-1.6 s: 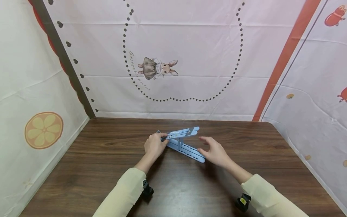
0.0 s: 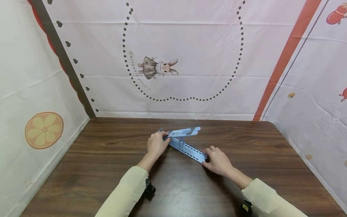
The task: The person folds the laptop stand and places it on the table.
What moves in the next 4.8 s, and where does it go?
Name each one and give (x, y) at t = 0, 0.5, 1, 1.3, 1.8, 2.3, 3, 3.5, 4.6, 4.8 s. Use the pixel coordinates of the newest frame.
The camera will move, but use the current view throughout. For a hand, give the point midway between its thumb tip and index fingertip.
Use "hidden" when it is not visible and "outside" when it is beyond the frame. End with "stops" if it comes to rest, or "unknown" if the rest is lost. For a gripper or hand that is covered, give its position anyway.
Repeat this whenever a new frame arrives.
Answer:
left hand: (168, 136) (168, 135) (168, 134) (168, 134) (169, 132) (170, 134) (171, 134) (172, 134) (176, 131) (176, 131)
right hand: (201, 160) (200, 162) (197, 165) (196, 167) (193, 170) (196, 167) (195, 168) (191, 165) (186, 168) (186, 168)

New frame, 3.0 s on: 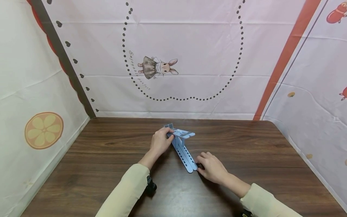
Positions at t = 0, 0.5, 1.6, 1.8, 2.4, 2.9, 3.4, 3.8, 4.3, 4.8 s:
right hand: (195, 167) (191, 165) (186, 168) (186, 168) (184, 168) (184, 168) (188, 161) (190, 152) (190, 144) (186, 142)

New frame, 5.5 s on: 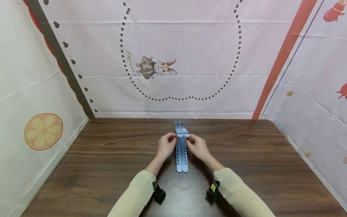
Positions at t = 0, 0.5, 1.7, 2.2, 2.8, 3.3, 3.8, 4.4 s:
right hand: (184, 140) (184, 139) (184, 138) (184, 136) (185, 135) (185, 133) stops

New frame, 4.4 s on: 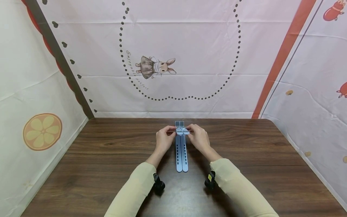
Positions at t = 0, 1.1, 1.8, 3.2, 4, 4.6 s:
left hand: (174, 130) (175, 131) (174, 135) (174, 141) stops
right hand: (184, 131) (184, 132) (184, 136) (184, 141) (184, 143) (184, 144)

